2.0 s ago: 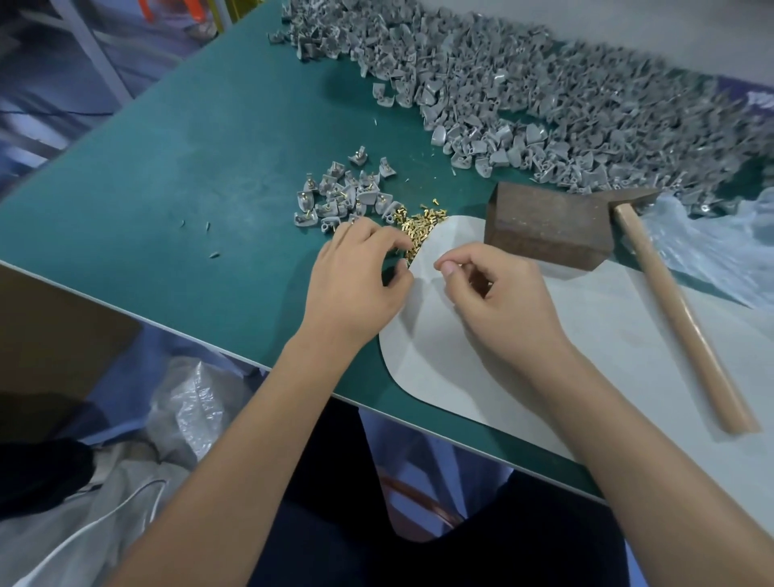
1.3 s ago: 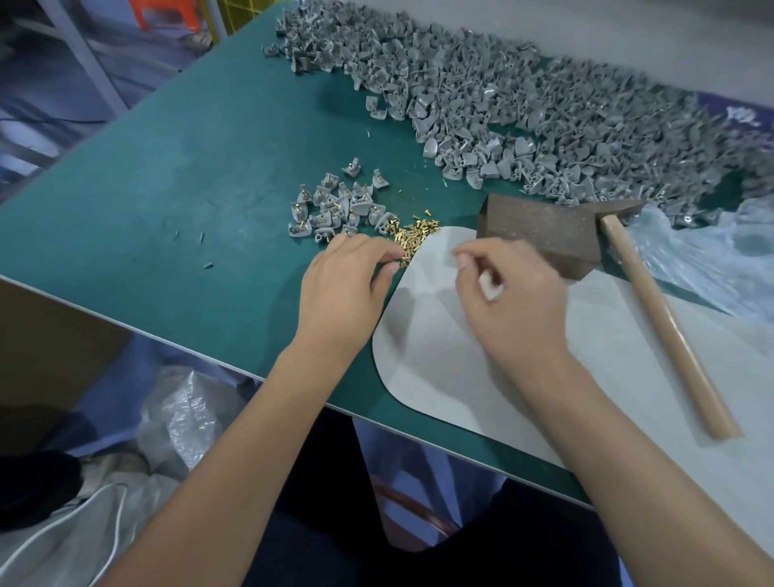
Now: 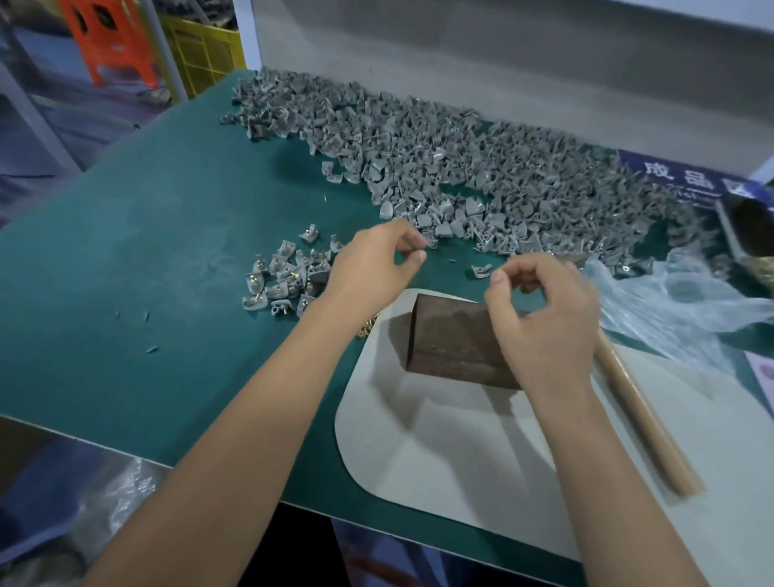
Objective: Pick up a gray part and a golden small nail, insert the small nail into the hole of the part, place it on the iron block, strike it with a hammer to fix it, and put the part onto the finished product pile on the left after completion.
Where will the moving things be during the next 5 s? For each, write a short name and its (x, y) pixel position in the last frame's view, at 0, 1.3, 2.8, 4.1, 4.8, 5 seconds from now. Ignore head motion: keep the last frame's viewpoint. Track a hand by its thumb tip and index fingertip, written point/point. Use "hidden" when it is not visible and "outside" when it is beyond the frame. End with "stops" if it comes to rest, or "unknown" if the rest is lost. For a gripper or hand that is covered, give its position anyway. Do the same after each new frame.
wooden-handled hammer: (618, 375) (618, 375) (618, 375) (597, 355) (577, 397) (575, 397)
small gray part: (428, 241) (438, 296) (448, 310) (462, 333) (456, 332) (455, 333)
small golden nail: hidden hidden (452, 303) (460, 328) stops
left hand: (420, 252)/(420, 247) (425, 302)/(430, 286) (442, 314)/(447, 300) (448, 329)/(446, 327) (441, 330)/(442, 325) (441, 329)/(439, 324)
right hand: (500, 275)/(496, 278) (463, 308)/(462, 304) (465, 311)/(462, 304) (624, 396)/(608, 373) (579, 417)/(572, 377) (578, 422)/(559, 373)

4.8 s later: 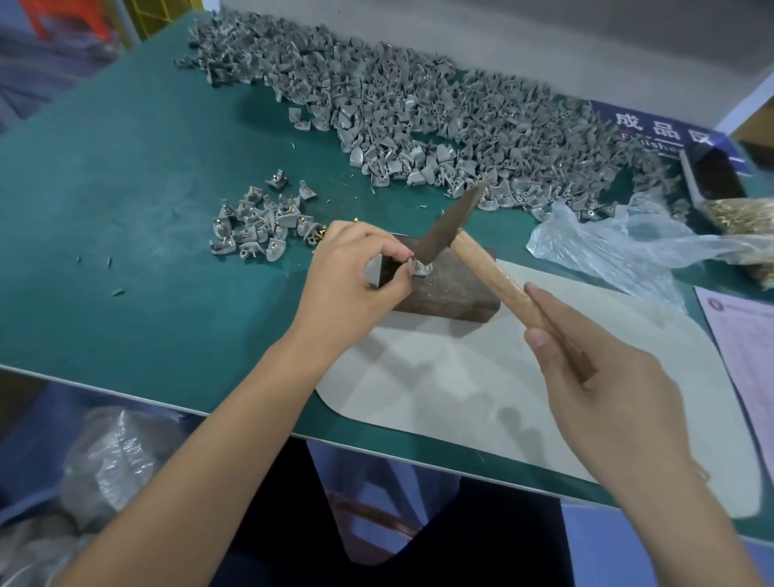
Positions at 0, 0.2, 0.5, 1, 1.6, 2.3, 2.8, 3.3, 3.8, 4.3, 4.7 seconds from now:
wooden-handled hammer: (528, 312) (528, 314) (530, 312) (536, 309) (536, 306) (536, 302) (537, 307) (544, 293) (539, 306) (533, 300) (525, 310)
right hand: (530, 330)/(521, 289) (529, 335)/(513, 290) (545, 326)/(529, 291) (519, 292)/(513, 261) (533, 297)/(525, 250) (537, 295)/(525, 248) (522, 290)/(510, 246) (533, 281)/(521, 240) (524, 292)/(509, 249) (520, 291)/(506, 252) (516, 300)/(506, 259)

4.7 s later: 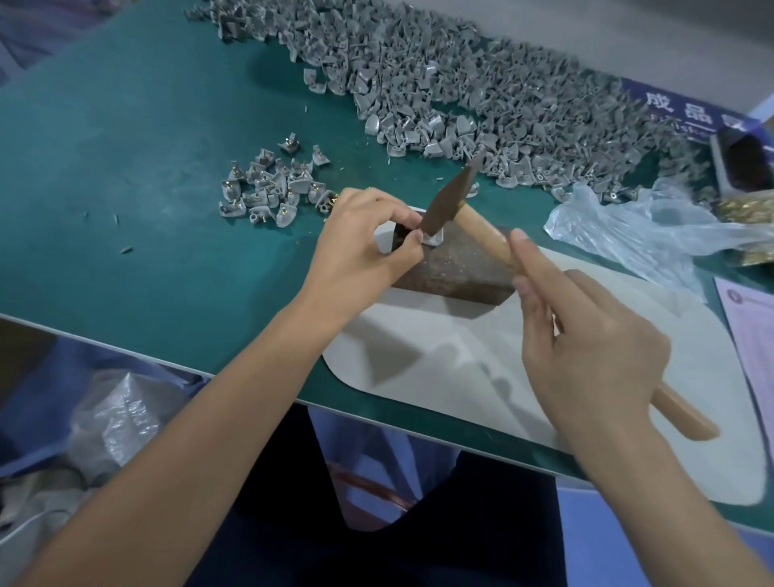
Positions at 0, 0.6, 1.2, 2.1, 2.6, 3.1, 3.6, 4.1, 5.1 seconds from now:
wooden-handled hammer: (544, 288) (553, 285) (582, 269) (556, 276) (574, 323) stops
small gray part: (432, 237) (430, 237) (431, 234) (428, 222) (416, 218) (352, 200) hidden hidden hidden
small golden nail: (430, 234) (430, 234) (431, 229) (427, 217) hidden hidden hidden hidden hidden
left hand: (416, 237)/(419, 232) (419, 234)/(420, 231) (415, 231)/(417, 227) (408, 217)/(411, 226) (402, 214)/(409, 214) (338, 192)/(346, 193) (302, 218)/(296, 198) (331, 231)/(328, 235) (417, 156)/(436, 156)
right hand: (535, 278)/(528, 234) (541, 272)/(530, 229) (576, 252)/(575, 221) (553, 248)/(558, 239) (427, 211)/(424, 213) (360, 182)/(362, 194) (379, 192)/(375, 202) (376, 193)/(370, 205) (441, 160)/(438, 150)

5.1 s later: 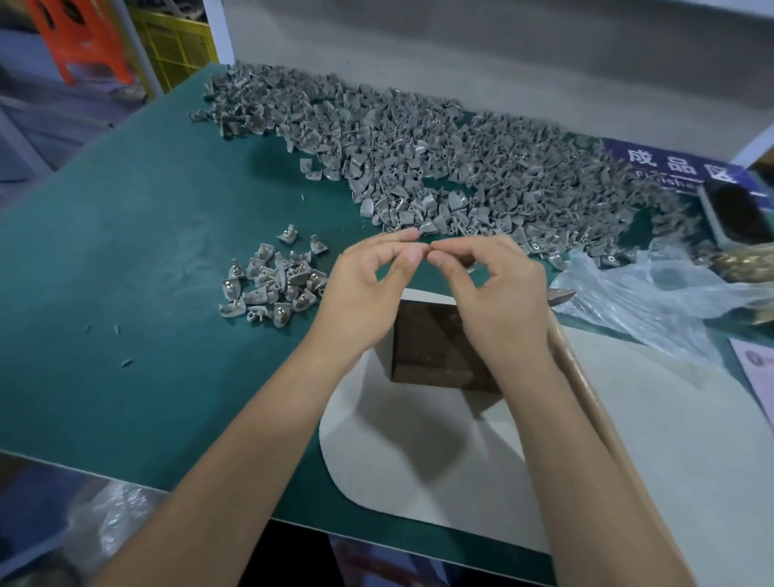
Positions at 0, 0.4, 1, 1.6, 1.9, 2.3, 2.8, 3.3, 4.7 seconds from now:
small gray part: (467, 268) (467, 268) (467, 268) (470, 259) (469, 248) (415, 281) (427, 288) (430, 299) (431, 305)
small golden nail: hidden hidden hidden hidden hidden (442, 262) (436, 290) (433, 294) (434, 298)
left hand: (413, 250)/(432, 248) (452, 260)/(455, 252) (382, 247)/(383, 248) (470, 263)/(480, 248) (471, 249)/(472, 248) (410, 260)/(423, 261) (413, 290)/(418, 272) (417, 300)/(420, 284) (422, 305)/(427, 293)
right hand: (438, 253)/(433, 244) (459, 248)/(450, 254) (513, 237)/(505, 246) (508, 256)/(498, 249) (493, 251)/(485, 243) (453, 247)/(451, 261) (450, 292)/(447, 292) (450, 298)/(445, 298) (448, 302)/(441, 307)

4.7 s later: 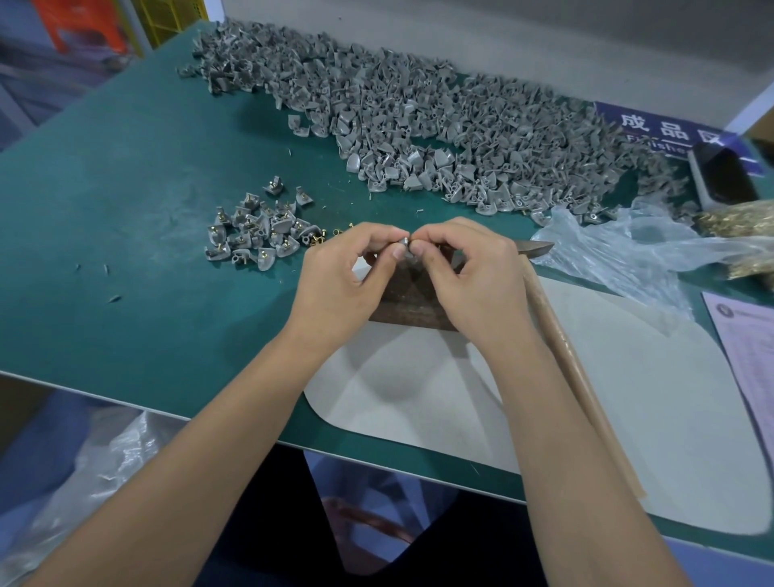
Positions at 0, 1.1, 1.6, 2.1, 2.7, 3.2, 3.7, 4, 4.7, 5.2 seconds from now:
wooden-handled hammer: (567, 357) (550, 326) (573, 307) (531, 334) (531, 331) (528, 335) (528, 326) (528, 330) stops
small gray part: (405, 246) (423, 274) (423, 275) (424, 276) (419, 270) stops
small golden nail: (408, 240) (422, 267) stops
left hand: (396, 246)/(401, 235) (413, 267)/(414, 264) (411, 273)/(413, 272) (407, 275)/(409, 272) (403, 268)/(407, 265) stops
right hand: (422, 244)/(414, 248) (534, 309)/(560, 302) (548, 299)/(558, 280) (513, 325)/(501, 269) (521, 327)/(517, 271) (515, 330)/(501, 272) (517, 322)/(510, 266) (512, 323)/(500, 265) (518, 324)/(511, 267) (519, 326)/(514, 269)

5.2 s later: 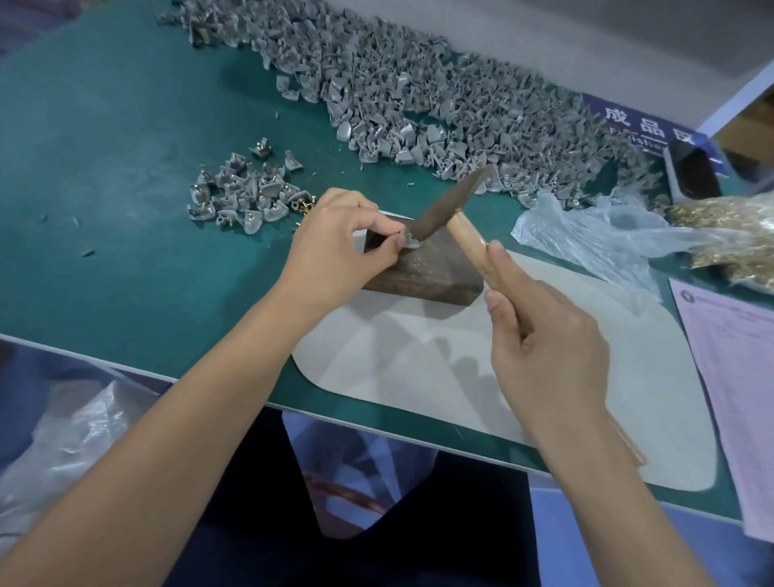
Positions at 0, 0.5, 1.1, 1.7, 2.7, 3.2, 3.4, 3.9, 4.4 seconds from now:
wooden-handled hammer: (514, 303) (519, 297) (511, 292) (516, 298) (521, 300) (519, 285) (519, 292) (522, 294) (518, 287)

